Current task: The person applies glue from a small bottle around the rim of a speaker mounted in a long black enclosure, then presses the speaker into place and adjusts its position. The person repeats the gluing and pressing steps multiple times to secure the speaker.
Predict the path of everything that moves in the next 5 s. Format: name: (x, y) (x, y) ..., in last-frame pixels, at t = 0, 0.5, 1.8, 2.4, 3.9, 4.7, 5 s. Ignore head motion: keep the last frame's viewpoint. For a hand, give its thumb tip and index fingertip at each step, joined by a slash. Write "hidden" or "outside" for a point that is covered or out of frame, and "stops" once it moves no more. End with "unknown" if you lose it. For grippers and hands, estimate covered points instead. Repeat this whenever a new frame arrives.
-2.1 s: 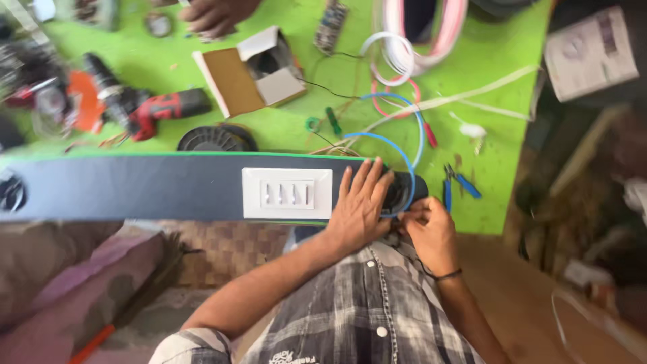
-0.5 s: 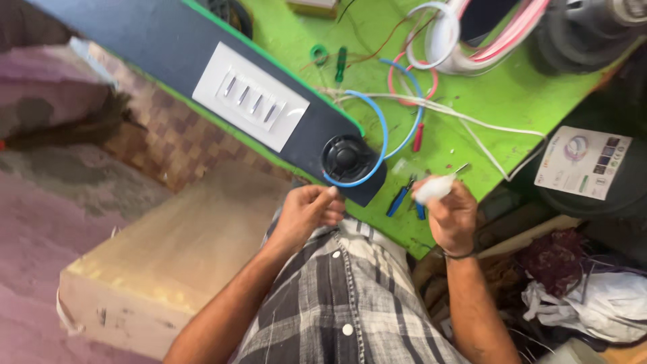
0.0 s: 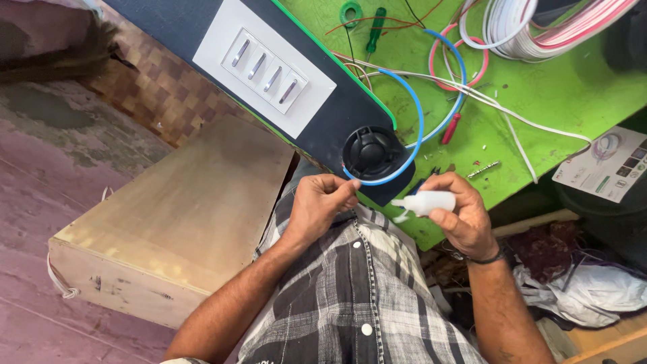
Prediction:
small white glue bottle: (429, 202) (413, 194) (395, 172) (394, 172) (487, 152) (489, 132) (489, 132)
blue flexible trim strip: (421, 131) (422, 136) (417, 128) (417, 131) (418, 124) (428, 119) (426, 124)
left hand: (356, 182)/(356, 195) (352, 189)/(352, 178) (355, 187)/(354, 177) (355, 189)/(351, 179) (359, 178)/(347, 182) (358, 186)/(357, 175) (358, 182)/(350, 181)
right hand: (436, 211)/(426, 189) (412, 196)/(408, 188) (386, 177)/(395, 165) (385, 178)/(391, 166) (474, 158)/(487, 142) (391, 180)/(383, 170) (394, 182)/(384, 170)

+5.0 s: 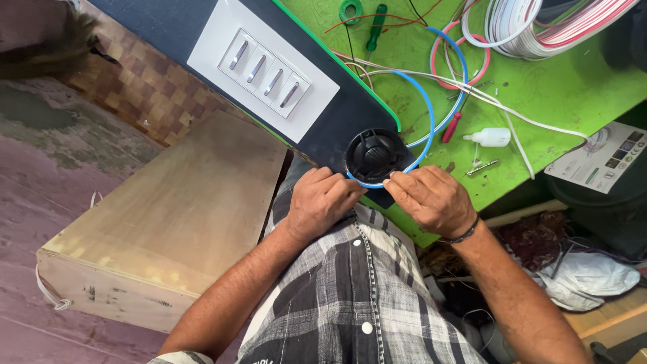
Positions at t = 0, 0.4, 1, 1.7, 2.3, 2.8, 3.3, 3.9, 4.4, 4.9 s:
blue flexible trim strip: (432, 133) (432, 133) (435, 134) (433, 135) (434, 133) (415, 155) (404, 176) stops
left hand: (362, 192)/(354, 191) (360, 197)/(363, 186) (376, 192)/(360, 198) (372, 192)/(367, 169) (374, 181)/(357, 132) (367, 188)/(380, 131) (409, 173)/(411, 171) (415, 170)/(421, 167) (414, 166)/(416, 162) (412, 166)/(416, 165)
right hand: (398, 191)/(389, 180) (398, 191)/(388, 181) (402, 193)/(391, 181) (394, 191)/(386, 181) (395, 188)/(388, 178) (387, 190)/(391, 183) (393, 190)/(399, 190) (382, 190)/(388, 193) (381, 195)/(387, 196) (378, 195)/(377, 193)

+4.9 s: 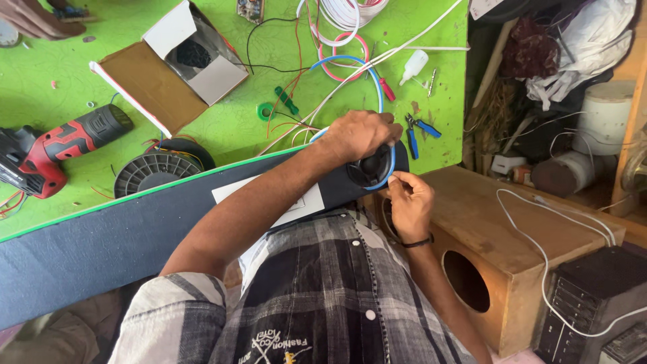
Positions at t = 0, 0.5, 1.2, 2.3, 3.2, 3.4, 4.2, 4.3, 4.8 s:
blue flexible trim strip: (392, 155) (392, 155) (392, 153) (381, 153) (378, 151) (373, 144) stops
left hand: (388, 141)/(389, 138) (386, 141)/(389, 138) (387, 142)/(389, 138) (365, 144)/(381, 144) (375, 139)/(387, 150) (380, 120)/(387, 151) (378, 126)/(385, 150) stops
right hand: (392, 176)/(390, 175) (392, 177)/(391, 170) (391, 171)/(391, 167) (380, 170)/(379, 163) (378, 173)/(378, 166) (377, 173)/(378, 166) (388, 173)/(383, 169) stops

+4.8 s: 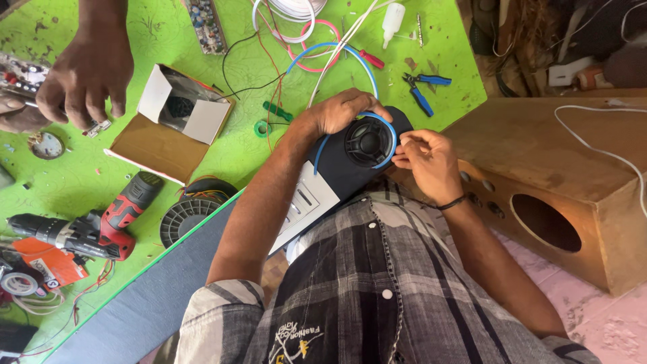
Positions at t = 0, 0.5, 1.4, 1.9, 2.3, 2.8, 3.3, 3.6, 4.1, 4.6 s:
small white glue bottle: (392, 20) (392, 20) (392, 20) (392, 20) (392, 18) (424, 22) (421, 150) (410, 154) stops
blue flexible trim strip: (377, 116) (378, 117) (385, 122) (380, 119) (374, 122) (379, 121) (390, 119) (395, 120) (396, 124) (396, 125)
left hand: (373, 98)/(390, 119) (375, 100)/(393, 120) (380, 118)/(391, 120) (380, 119)/(392, 118) (374, 119)/(384, 118) (378, 117)/(388, 115) (388, 114)/(398, 112) (388, 117)/(400, 115) (386, 121)/(397, 120) (385, 122)/(398, 122)
right hand: (406, 141)/(401, 138) (393, 130)/(393, 129) (394, 141)/(393, 136) (435, 16)/(442, 12) (404, 16)/outside (425, 21)/outside (411, 155)/(427, 143) (401, 156)/(417, 144) stops

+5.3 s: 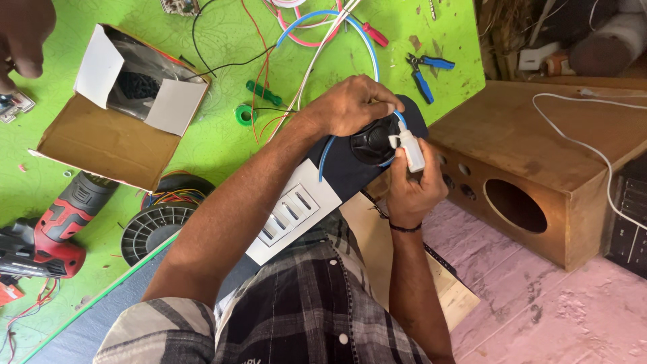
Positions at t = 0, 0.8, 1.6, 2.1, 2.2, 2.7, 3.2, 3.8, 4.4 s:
small white glue bottle: (410, 150) (431, 154) (411, 150) (429, 149) (432, 149) (433, 135) (425, 133) (472, 45) (418, 14)
blue flexible trim strip: (397, 113) (398, 115) (397, 114) (398, 115) (399, 115) (398, 114) (389, 110) (372, 102) (367, 102)
left hand: (387, 109)/(398, 108) (387, 110)/(398, 108) (386, 110)/(396, 109) (388, 110)/(399, 109) (389, 109)/(400, 108) (385, 109)/(395, 106) (379, 104)/(389, 103) (366, 98)/(375, 94) (361, 96)/(370, 95)
right hand: (402, 149)/(421, 139) (427, 155)/(433, 145) (402, 149)/(420, 140) (425, 150)/(429, 141) (432, 151)/(433, 141) (438, 139)/(432, 130) (430, 137)/(425, 125) (470, 45)/(468, 32) (407, 7)/outside

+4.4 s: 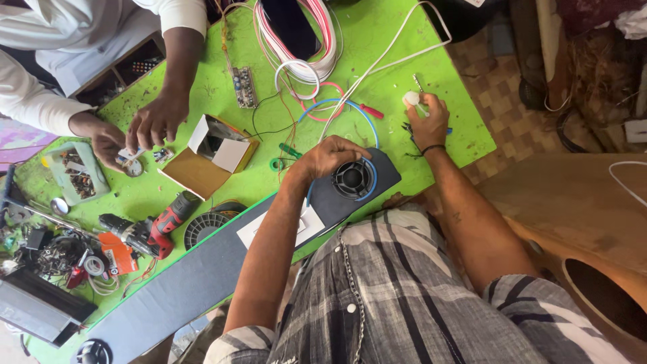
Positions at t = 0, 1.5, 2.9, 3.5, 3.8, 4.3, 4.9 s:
small white glue bottle: (411, 99) (405, 90) (394, 100) stops
left hand: (361, 157)/(373, 157) (365, 158)/(376, 156) (368, 155)/(380, 155) (362, 154)/(365, 147) (354, 156)/(359, 151) (351, 157)/(354, 153) (353, 158)/(349, 154)
right hand: (402, 95)/(416, 85) (387, 92)/(401, 72) (382, 166)/(382, 158) (381, 160)/(380, 156) (382, 162)/(371, 151) (383, 162)/(369, 151) (379, 166)/(362, 152)

